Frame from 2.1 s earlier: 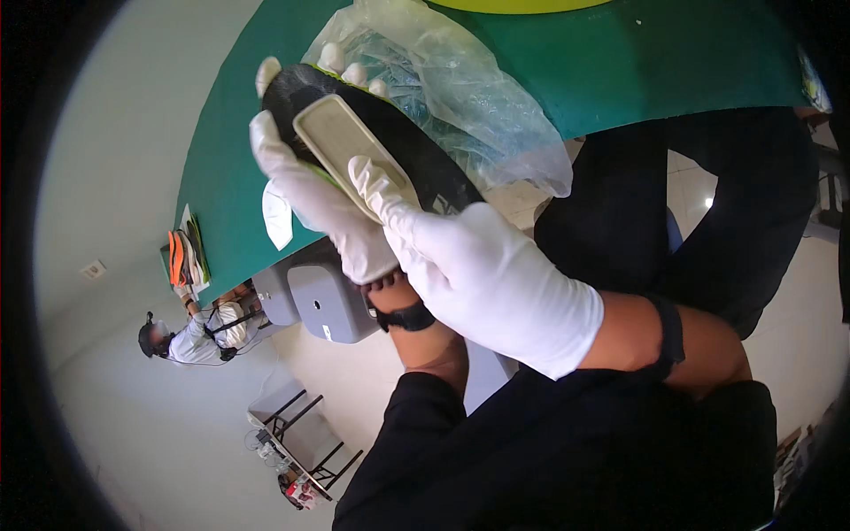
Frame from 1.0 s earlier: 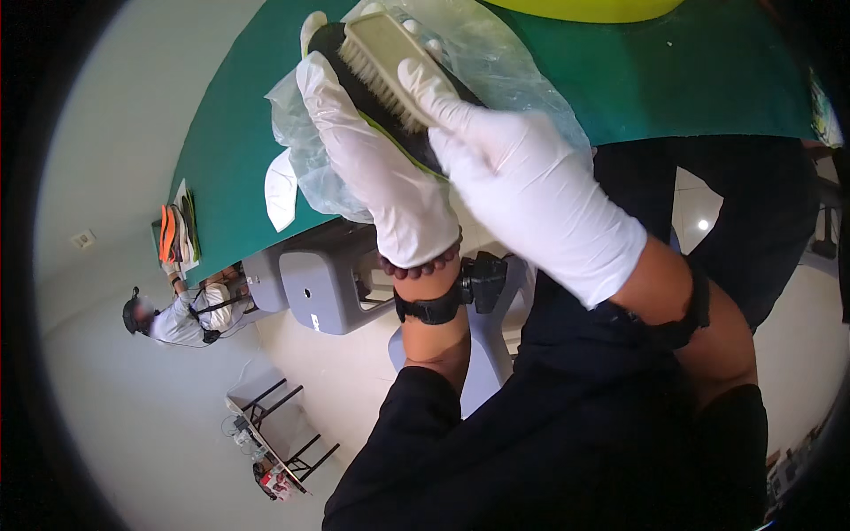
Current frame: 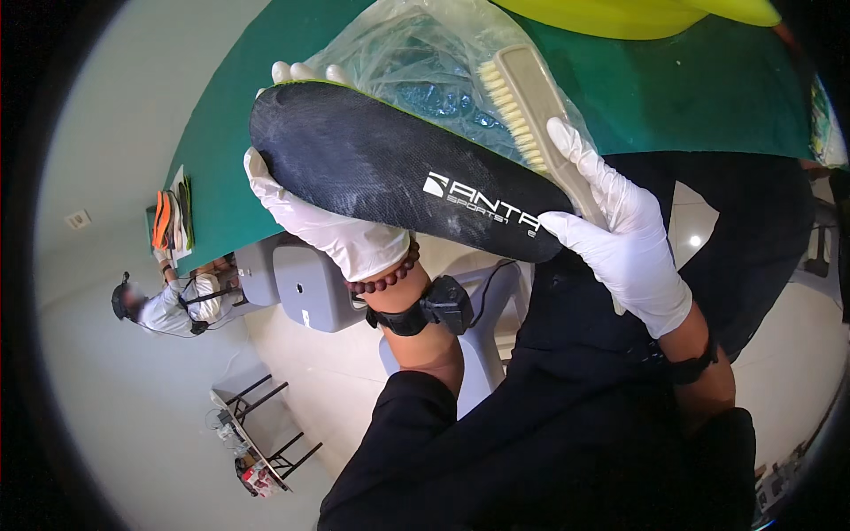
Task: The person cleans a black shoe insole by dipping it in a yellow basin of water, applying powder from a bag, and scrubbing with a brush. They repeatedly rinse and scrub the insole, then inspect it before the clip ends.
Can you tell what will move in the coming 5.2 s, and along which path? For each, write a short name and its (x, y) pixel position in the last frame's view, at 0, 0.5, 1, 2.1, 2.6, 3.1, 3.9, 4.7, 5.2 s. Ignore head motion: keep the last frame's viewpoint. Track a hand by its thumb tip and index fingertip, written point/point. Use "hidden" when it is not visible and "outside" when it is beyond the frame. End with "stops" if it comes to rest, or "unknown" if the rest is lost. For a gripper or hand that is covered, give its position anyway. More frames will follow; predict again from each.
black and green insole: (405, 170) (469, 211) (446, 222) outside outside outside hidden outside outside
cream scrub brush: (547, 139) (642, 109) (641, 215) (608, 252) (624, 234) (617, 229) (612, 234) (620, 230) (618, 226)
left hand: (255, 150)/(275, 89) (333, 222)/(334, 203) (380, 259)/(477, 164) unknown
right hand: (552, 213)/(557, 126) (631, 182)/(652, 89) (618, 290)/(658, 195) (620, 304)/(606, 247) (636, 283)/(622, 230) (635, 279)/(619, 225) (628, 278)/(613, 226) (627, 275)/(616, 224) (626, 271)/(616, 222)

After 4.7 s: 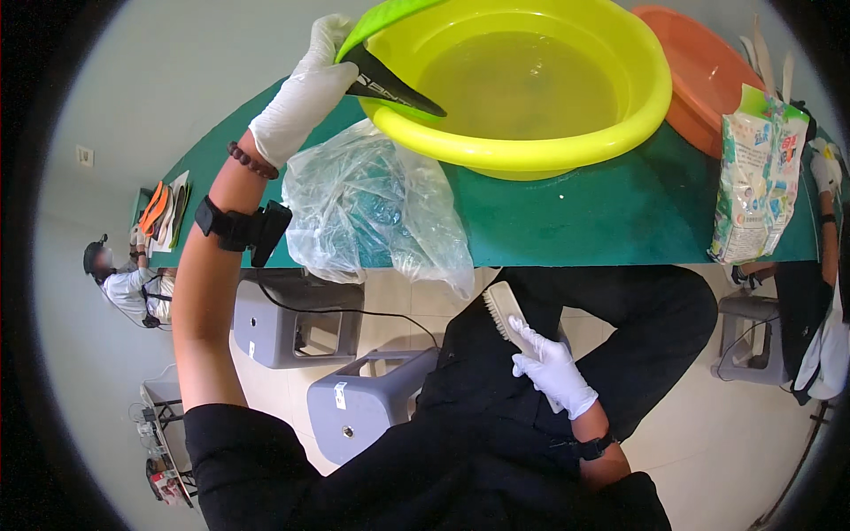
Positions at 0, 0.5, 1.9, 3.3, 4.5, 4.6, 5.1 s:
black and green insole: (372, 50) (410, 84) (484, 35) hidden (417, 65) (393, 73) (314, 241)
cream scrub brush: (515, 327) (515, 323) (517, 326) (515, 324) (516, 327) (512, 330) (501, 260)
left hand: (355, 64)/(368, 28) (375, 98)/(385, 70) (521, 36)/(521, 35) (530, 32)/(494, 42) outside outside (287, 178)/(295, 166)
right hand: (516, 362)/(513, 321) (516, 360)/(514, 320) (520, 359)/(516, 324) (520, 358)/(513, 324) (522, 362)/(514, 330) (524, 368)/(515, 337) (475, 315)/(494, 253)

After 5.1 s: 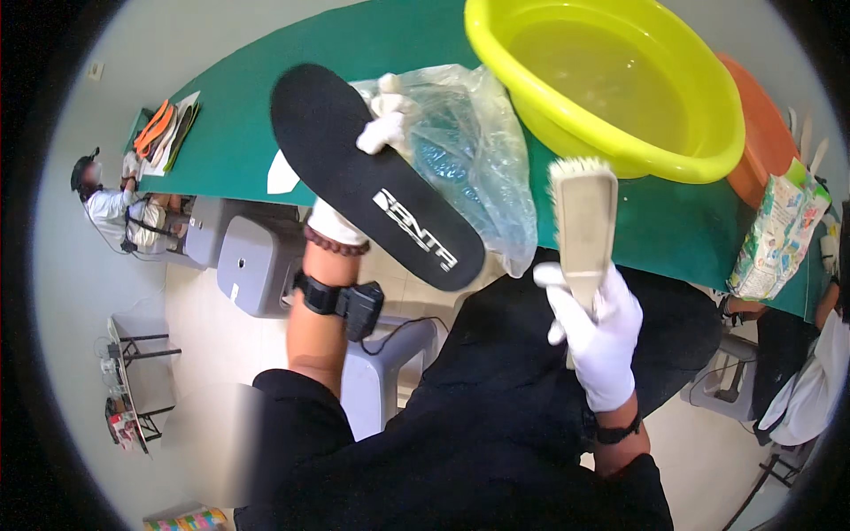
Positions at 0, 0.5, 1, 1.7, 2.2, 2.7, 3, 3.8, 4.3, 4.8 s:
black and green insole: (372, 179) (441, 188) (423, 172) (422, 163) (421, 169) (449, 179) (451, 179) (454, 175) (416, 208) (449, 172)
cream scrub brush: (583, 246) (543, 223) (501, 259) (451, 277) (446, 257) (517, 248) (495, 268) (533, 244) (475, 304) (449, 238)
left hand: (356, 98)/(373, 87) (335, 164)/(414, 134) (394, 186)/(456, 166) (383, 184)/(453, 164) (392, 178)/(456, 160) (389, 183)/(452, 157) (394, 186)/(466, 160) (415, 206)/(479, 189) (361, 185)/(434, 148) (396, 203)/(429, 165)
right hand: (548, 296)/(573, 236) (485, 257)/(507, 226) (476, 293)/(509, 229) (462, 319)/(454, 266) (458, 295)/(457, 240) (509, 293)/(533, 233) (490, 318)/(515, 255) (501, 290)/(543, 230) (480, 343)/(480, 298) (457, 289)/(454, 241)

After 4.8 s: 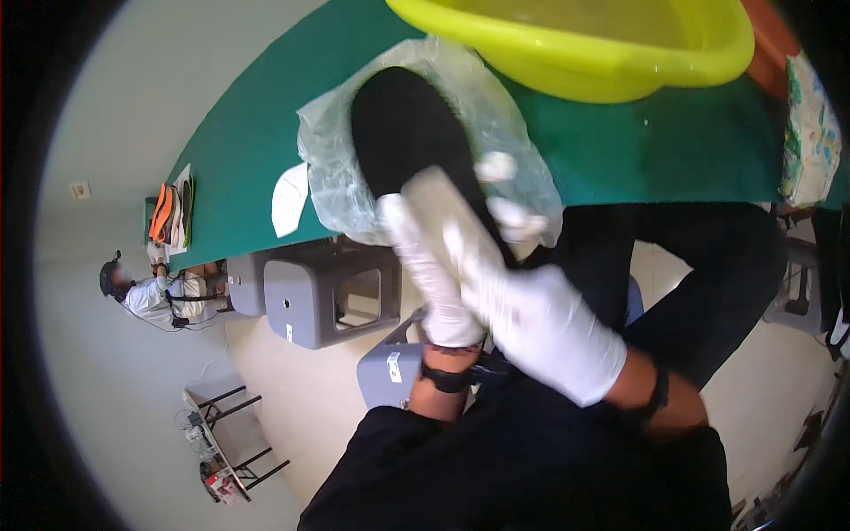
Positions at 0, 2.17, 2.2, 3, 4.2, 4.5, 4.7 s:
black and green insole: (428, 162) (468, 227) (457, 229) (435, 210) (411, 229) (394, 204) (263, 110)
cream scrub brush: (454, 232) (441, 178) (436, 182) (447, 197) (546, 255) (544, 264) (560, 286)
left hand: (375, 220)/(409, 160) (355, 196)/(451, 165) (348, 194)/(440, 159) (391, 188)/(463, 163) (323, 212)/(398, 144) (326, 213)/(414, 167) (293, 153)/(343, 115)
right hand: (480, 284)/(461, 234) (466, 256)/(453, 201) (460, 254)/(445, 199) (466, 246)/(455, 192) (533, 305)/(552, 229) (539, 316)/(551, 242) (563, 328)/(559, 265)

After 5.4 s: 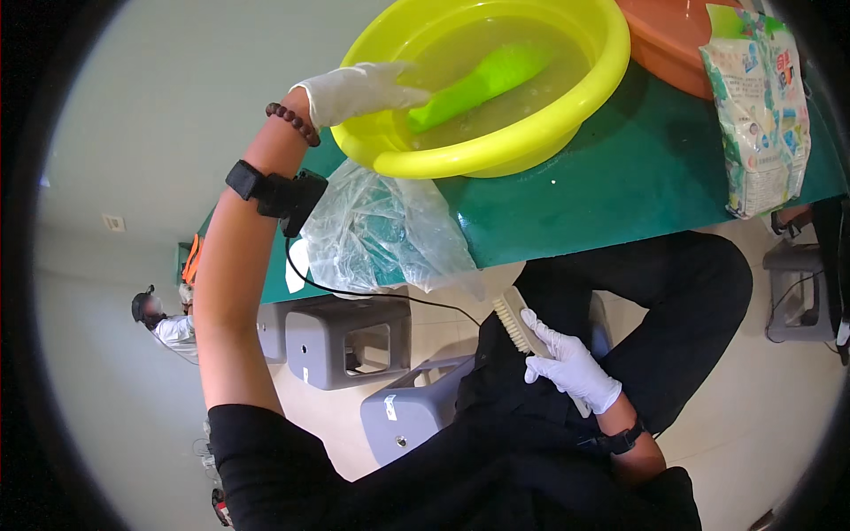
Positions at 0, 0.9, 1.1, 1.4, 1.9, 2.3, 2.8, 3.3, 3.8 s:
black and green insole: (478, 86) (479, 85) (466, 92) (427, 46) (373, 76) (433, 113) (452, 120) (509, 117) (385, 43)
left hand: (427, 90)/(415, 62) (437, 142)/(434, 111) (410, 131)/(412, 121) (370, 36)/(375, 33) (315, 10)/(317, 14) (385, 78)/(376, 69) (391, 98)/(394, 88) (441, 107)/(428, 98) outside

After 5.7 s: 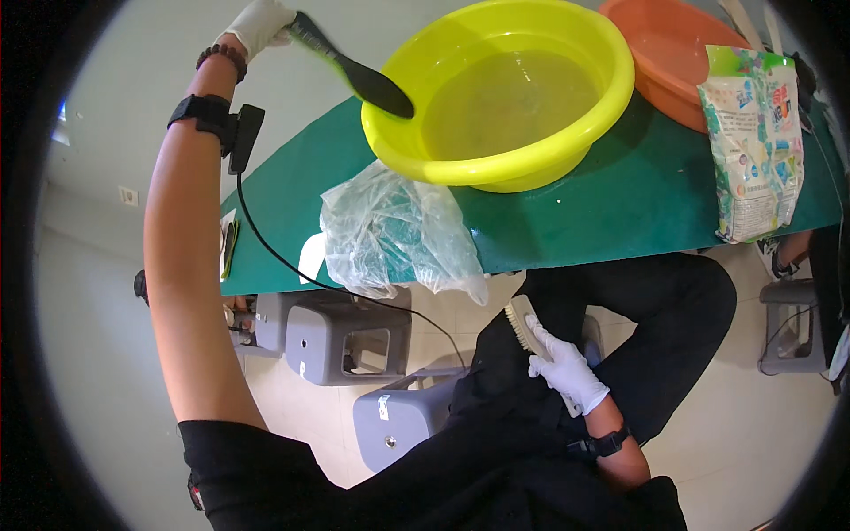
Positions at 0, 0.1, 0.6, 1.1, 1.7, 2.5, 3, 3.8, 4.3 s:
black and green insole: (352, 69) (374, 41) (348, 78) (304, 97) (288, 265) (371, 288) (406, 282) (380, 248) (429, 113)
cream scrub brush: (534, 336) (531, 336) (535, 338) (552, 326) (417, 256) (446, 278) (487, 282) (502, 217) (519, 89)
left hand: (287, 22)/(285, 27) (301, 1)/(296, 7) (274, 41)/(274, 37) (212, 113)/(216, 104) (215, 267)/(221, 251) (351, 317)/(337, 302) (425, 327)/(406, 304) (367, 274)/(358, 209) (436, 113)/(404, 86)
right hand: (534, 363)/(532, 317) (532, 362)/(530, 318) (534, 364)/(535, 318) (538, 357)/(531, 344) (381, 282)/(393, 274) (407, 309)/(419, 296) (433, 310)/(445, 296) (441, 259)/(444, 230) (454, 122)/(476, 113)

